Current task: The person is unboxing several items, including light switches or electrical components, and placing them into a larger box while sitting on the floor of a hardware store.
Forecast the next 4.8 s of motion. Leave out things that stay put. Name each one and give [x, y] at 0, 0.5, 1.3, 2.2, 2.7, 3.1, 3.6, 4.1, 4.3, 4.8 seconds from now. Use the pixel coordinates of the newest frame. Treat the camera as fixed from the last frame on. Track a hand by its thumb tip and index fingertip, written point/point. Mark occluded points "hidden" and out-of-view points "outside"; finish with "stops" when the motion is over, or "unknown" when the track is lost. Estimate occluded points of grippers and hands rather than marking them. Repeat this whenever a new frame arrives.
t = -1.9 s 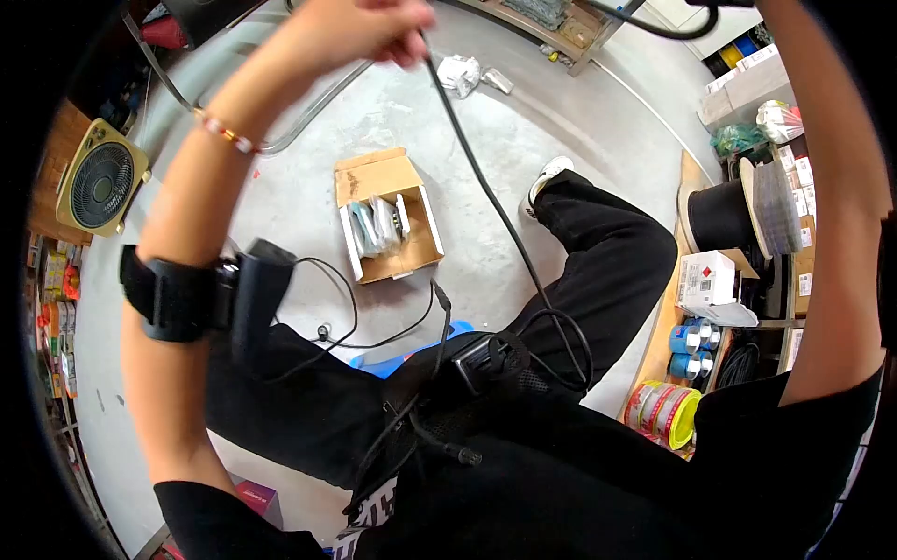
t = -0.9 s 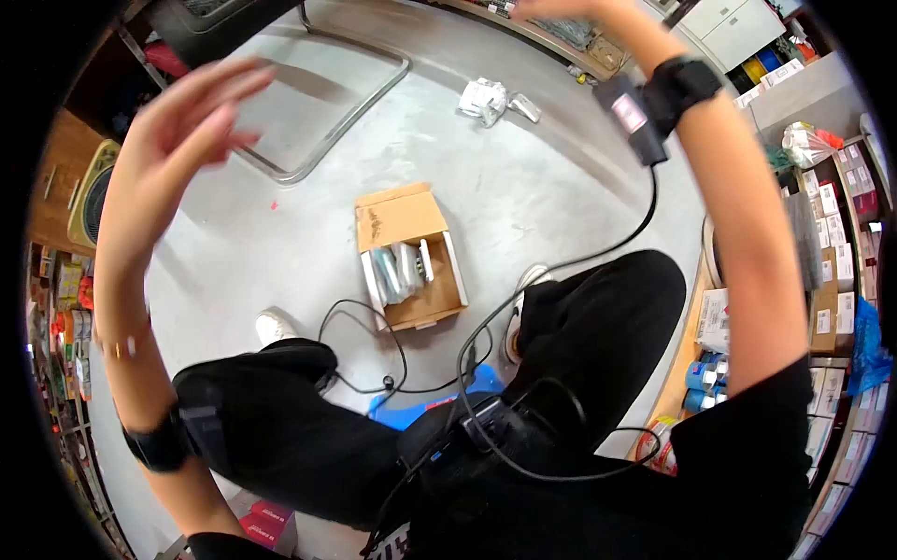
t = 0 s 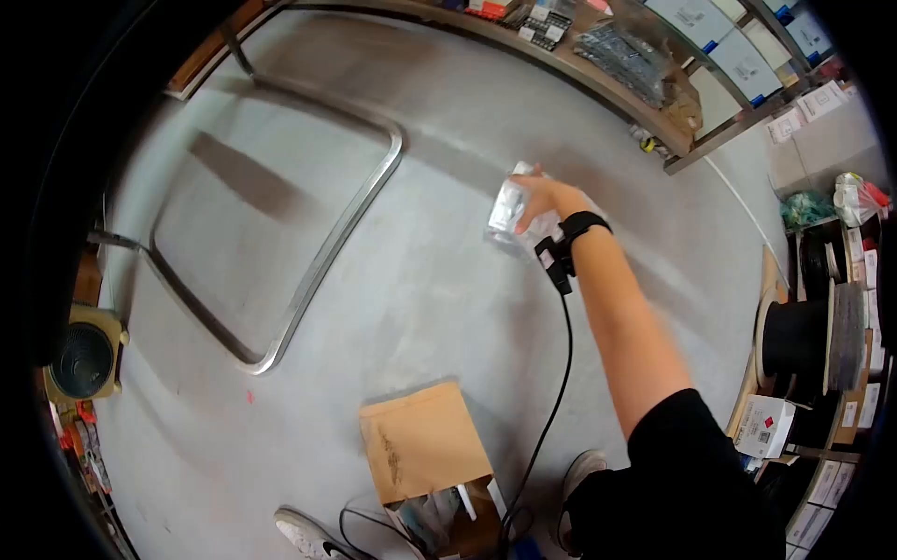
white switch in clear plastic bag: [592, 227] [592, 227] [592, 273] hidden hidden outside [475, 554] [486, 533] [479, 506] [477, 508]
white switch in clear plastic bag: [524, 314] [502, 405] [528, 426] stops
white switch in clear plastic bag: [513, 302] [495, 393] [501, 422] stops
white switch in clear plastic bag: [501, 291] [485, 372] [490, 380] stops

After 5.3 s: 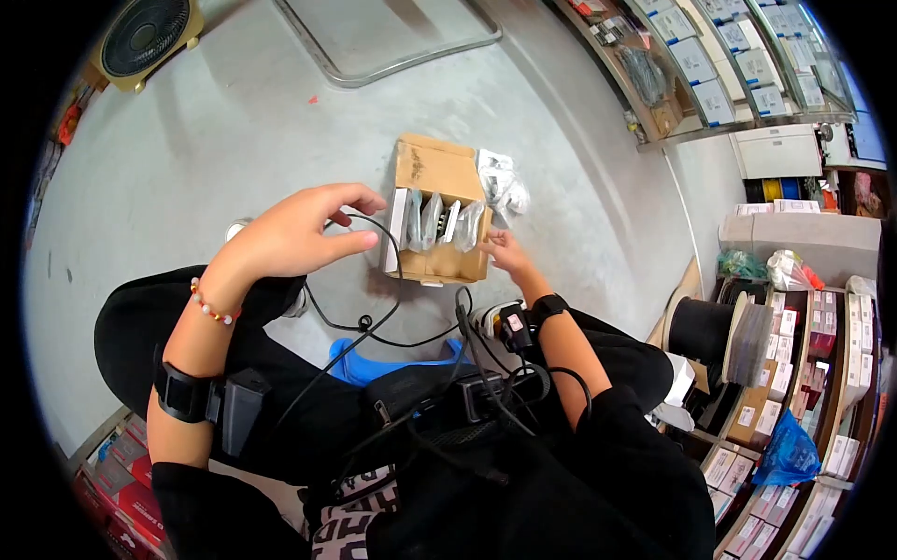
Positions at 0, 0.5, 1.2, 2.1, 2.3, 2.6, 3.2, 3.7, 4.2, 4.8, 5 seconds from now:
white switch in clear plastic bag: [513, 197] [513, 197] [515, 191] [501, 117] [498, 168] [482, 235] [467, 234] [479, 251] [471, 257] [440, 259] [446, 257]
left hand: [371, 242]/[380, 210] [381, 232]/[384, 205] [369, 235]/[377, 207] [514, 160]/[521, 157] [507, 179]/[504, 197] [484, 213]/[466, 242] [454, 212]/[417, 176] [478, 237]/[475, 188] [456, 176]/[446, 162] [442, 187]/[443, 180] [429, 190]/[432, 185]
right hand: [481, 244]/[489, 236] [477, 249]/[489, 241] [507, 233]/[503, 217] [581, 226]/[584, 180] [544, 255]/[542, 217] [513, 269]/[513, 251] [483, 307]/[479, 295] [525, 237]/[534, 223] [497, 252]/[499, 248] [462, 257]/[467, 254] [465, 253]/[468, 238]

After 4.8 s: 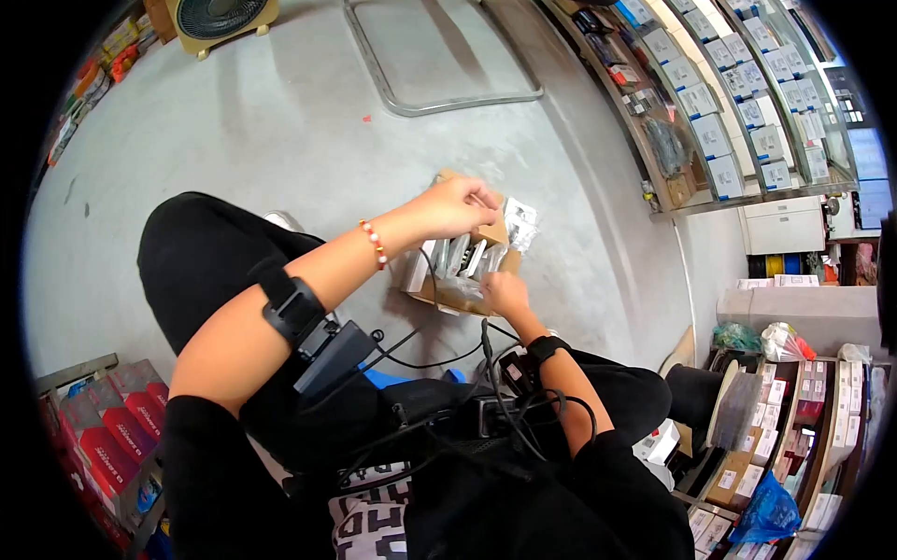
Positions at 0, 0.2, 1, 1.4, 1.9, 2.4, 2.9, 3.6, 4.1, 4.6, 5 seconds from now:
white switch in clear plastic bag: [520, 232] [520, 232] [519, 236] [532, 238] [559, 228] [525, 270] [476, 295] [462, 295] [462, 302] stops
left hand: [494, 216]/[493, 211] [481, 217]/[482, 214] [451, 214]/[451, 215] [467, 217]/[466, 216] [544, 239]/[552, 188] [514, 271]/[512, 262] [521, 270]/[529, 247] [487, 271]/[489, 251] [468, 267]/[470, 252] [453, 248]/[449, 234] [435, 245]/[437, 225]
right hand: [482, 291]/[486, 289] [486, 287]/[490, 274] [512, 283]/[513, 267] [556, 259]/[553, 254] [607, 272]/[594, 258] [556, 293]/[553, 278] [495, 313]/[500, 303] [481, 312]/[483, 304] [517, 287]/[519, 280] [518, 260]/[516, 242] [514, 245]/[513, 237]

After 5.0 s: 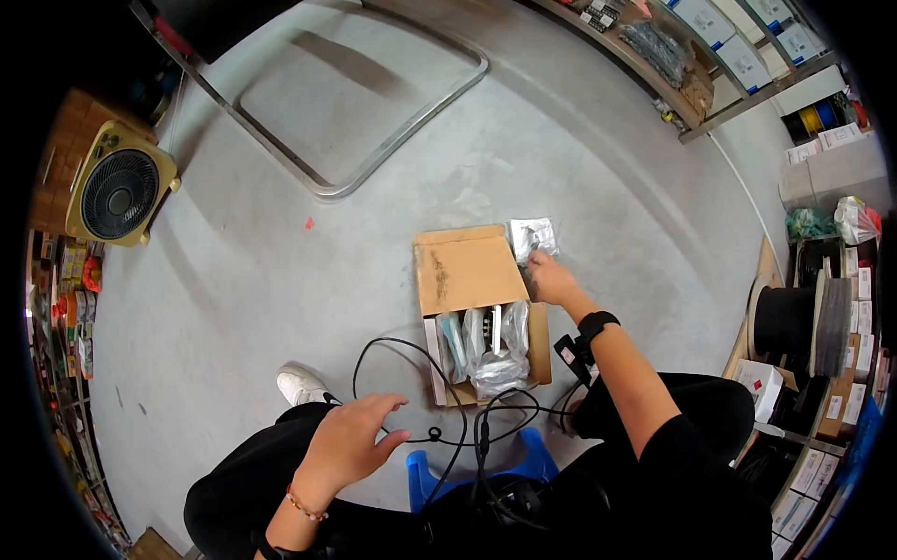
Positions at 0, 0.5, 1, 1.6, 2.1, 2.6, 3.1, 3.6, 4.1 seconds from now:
white switch in clear plastic bag: [533, 239] [539, 248] [558, 410] [580, 339] [569, 317] [544, 323] [524, 324] [528, 327] [527, 331]
left hand: [407, 435]/[402, 405] [460, 425]/[452, 380] [547, 431]/[536, 414] [595, 379]/[581, 367] [534, 343]/[503, 337] [519, 339]/[514, 338] [503, 338]/[486, 339] [503, 336]/[498, 335] [480, 332]/[457, 328]
right hand: [537, 281]/[532, 271] [595, 261]/[580, 252] [604, 444]/[587, 435] [597, 331]/[589, 335] [578, 346]/[582, 340] [554, 351]/[559, 346] [538, 351]/[542, 345] stops

